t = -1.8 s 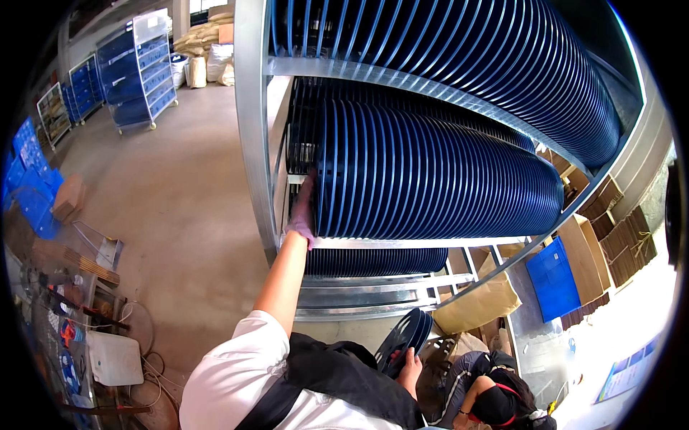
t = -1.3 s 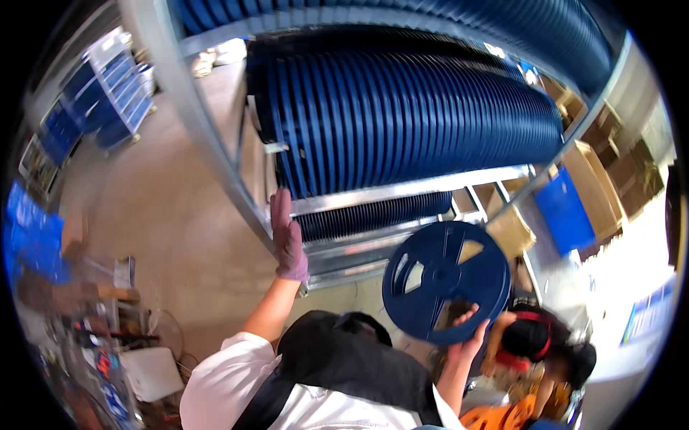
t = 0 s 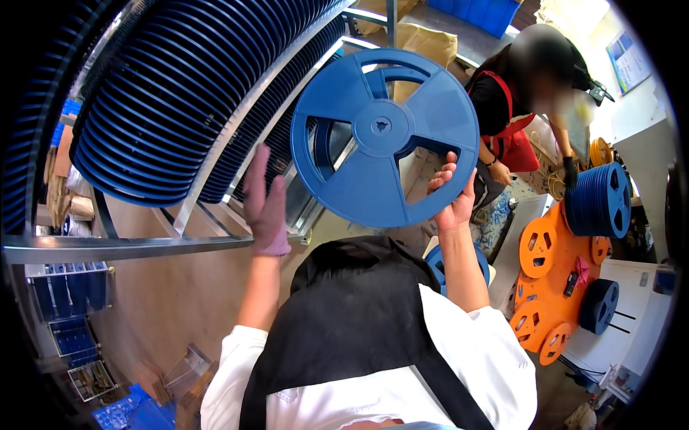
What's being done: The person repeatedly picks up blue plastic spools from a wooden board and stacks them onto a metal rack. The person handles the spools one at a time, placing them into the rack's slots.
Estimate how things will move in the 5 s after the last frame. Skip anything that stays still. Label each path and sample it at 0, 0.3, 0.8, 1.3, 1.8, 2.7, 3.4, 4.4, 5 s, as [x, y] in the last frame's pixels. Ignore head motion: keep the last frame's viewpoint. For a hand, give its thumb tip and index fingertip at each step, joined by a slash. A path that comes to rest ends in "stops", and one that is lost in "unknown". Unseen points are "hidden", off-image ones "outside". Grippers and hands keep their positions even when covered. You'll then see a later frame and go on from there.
blue plastic spool: [382, 128] [366, 148] [338, 161] [321, 151] [288, 172] [359, 157] [299, 193] [136, 260] [136, 203]
blue plastic spool: [389, 142] [411, 147] [459, 205] [425, 181] [414, 152] [367, 150] [304, 190] [141, 239] [139, 189]
left hand: [285, 178]/[265, 149] [369, 182]/[343, 148] [306, 184]/[352, 172] [299, 177]/[338, 160] [299, 210]/[300, 173] [348, 187]/[381, 176] [289, 225]/[331, 188] [169, 258]/[151, 239] [143, 203]/[127, 192]
right hand: [477, 169]/[451, 153] [429, 189]/[396, 171] [472, 186]/[451, 195] [489, 198]/[468, 198] [480, 188]/[464, 183] [362, 209]/[360, 174] [413, 163]/[410, 136] [366, 186]/[361, 174] [344, 182]/[340, 173]

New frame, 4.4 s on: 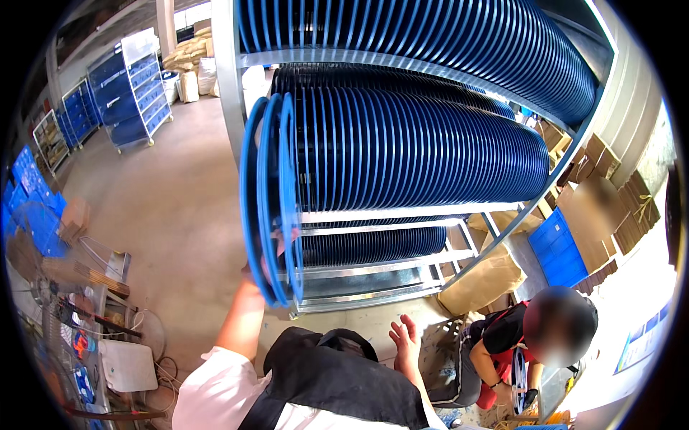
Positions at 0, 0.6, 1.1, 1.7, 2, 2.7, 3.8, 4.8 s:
blue plastic spool: [262, 200] [288, 170] [293, 172] [287, 147] [285, 145] hidden hidden hidden
blue plastic spool: [284, 198] [303, 169] [309, 165] [299, 146] [297, 143] hidden hidden hidden
left hand: [292, 234]/[285, 205] [298, 180]/[288, 155] [300, 182]/[286, 163] [278, 149]/[292, 144] [280, 174]/[276, 163] [358, 304]/[371, 287] [395, 319]/[401, 309] [484, 238]/[474, 242]
right hand: [401, 324]/[402, 315] [392, 309]/[392, 302] [386, 304]/[387, 297] [384, 309]/[386, 302] [378, 308]/[380, 302] [374, 328]/[375, 324] [427, 347]/[426, 344] [518, 193]/[524, 186]

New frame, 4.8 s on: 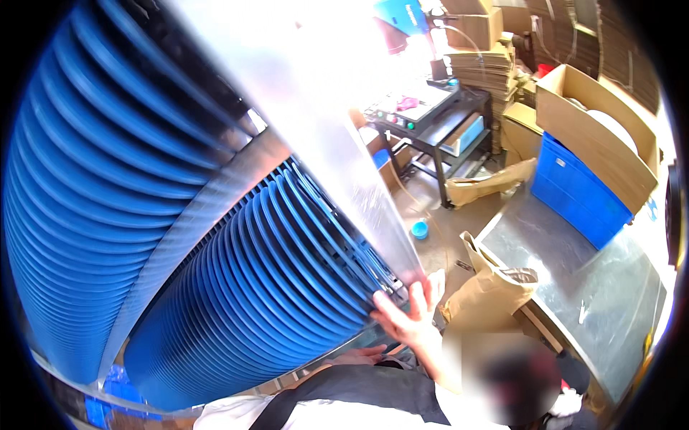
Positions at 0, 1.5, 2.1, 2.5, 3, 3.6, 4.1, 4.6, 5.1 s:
left hand: [384, 354]/[387, 348] [330, 387]/[339, 377] outside/[319, 425] outside outside outside outside outside outside
right hand: [373, 308]/[373, 296] [341, 376]/[356, 363] outside outside outside outside outside outside outside

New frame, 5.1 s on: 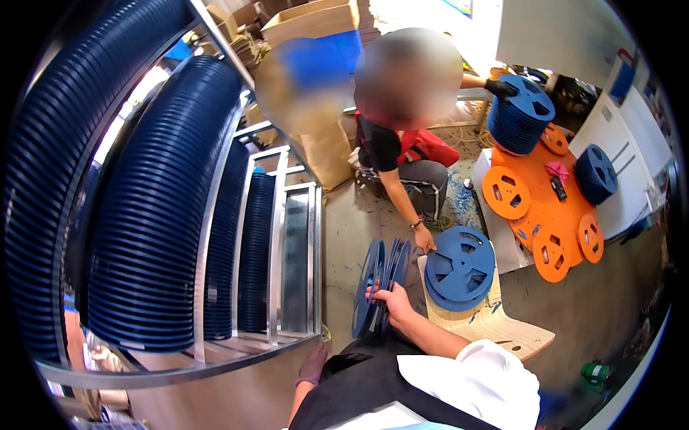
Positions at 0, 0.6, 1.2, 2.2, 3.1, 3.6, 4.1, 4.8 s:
stack of blue plastic spools: [372, 288] [337, 303] [338, 268] [305, 266] [274, 288] [283, 281] [266, 289] [298, 275]
blue plastic spool: [395, 286] [375, 290] [367, 260] [337, 263] [371, 266] [406, 243] [389, 239] [328, 255]
left hand: [324, 350]/[324, 342] [320, 355]/[321, 348] [320, 325]/[318, 316] [274, 323]/[261, 313] [293, 301]/[316, 286] [285, 297]/[313, 277] [286, 315]/[302, 297] [342, 285]/[352, 276]
right hand: [375, 292]/[376, 283] [359, 282]/[362, 284] [382, 250]/[377, 242] [375, 263]/[366, 253] [378, 254]/[376, 261] [436, 230]/[424, 234] [456, 245]/[436, 241] [344, 305]/[342, 290]

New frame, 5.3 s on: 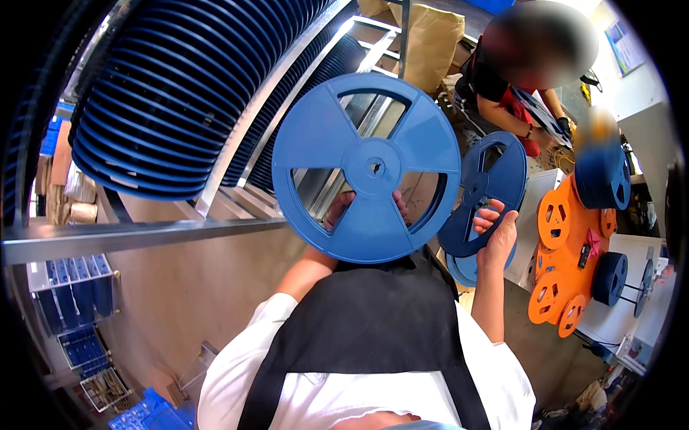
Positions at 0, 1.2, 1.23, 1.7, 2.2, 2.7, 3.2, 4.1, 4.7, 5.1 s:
stack of blue plastic spools: [374, 168] [235, 292] [229, 312] [191, 357] [180, 272] [168, 189] [154, 168] [125, 182] [138, 175] [147, 168]
blue plastic spool: [481, 191] [400, 173] [399, 172] [386, 170] [389, 166] [374, 161] [318, 98] [231, 130] [248, 137] [300, 157]
left hand: [351, 191]/[398, 190] [261, 335]/[259, 248] [261, 348]/[249, 262] [263, 352]/[198, 290] [230, 292]/[171, 253] [183, 199]/[172, 178] [153, 203]/[168, 162] [99, 207]/[105, 190] [110, 186]/[109, 172] [124, 173]/[123, 163]
right hand: [515, 209]/[492, 201] [425, 156]/[409, 164] [424, 156]/[407, 165] [407, 149]/[393, 161] [405, 147]/[395, 157] [388, 150]/[383, 159] [320, 208]/[313, 165] [216, 245]/[202, 202] [238, 250]/[215, 209] [324, 290]/[291, 237]

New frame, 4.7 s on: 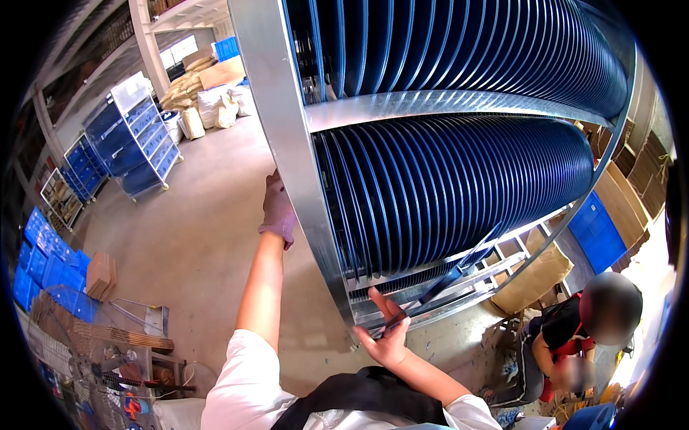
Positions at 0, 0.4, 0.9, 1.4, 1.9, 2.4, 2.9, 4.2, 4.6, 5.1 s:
blue plastic spool: [444, 282] [455, 318] [478, 349] [497, 333] [506, 306] [476, 276] [455, 263] [485, 246] [477, 242] [394, 273]
left hand: [300, 179]/[306, 168] [310, 181]/[314, 173] [325, 312]/[311, 288] [413, 295]/[376, 272] [395, 297]/[364, 271] [359, 288]/[364, 276] [386, 294]/[359, 265] [404, 301]/[395, 276] [403, 308]/[400, 278] [346, 337]/[351, 326]
right hand: [354, 330]/[386, 301] [393, 401]/[401, 355] [507, 361]/[494, 347] [542, 351]/[525, 349] [554, 343]/[549, 334] [531, 314]/[527, 304] [528, 294]/[519, 284] [566, 279]/[551, 261] [563, 282]/[545, 263] [472, 363]/[441, 355]

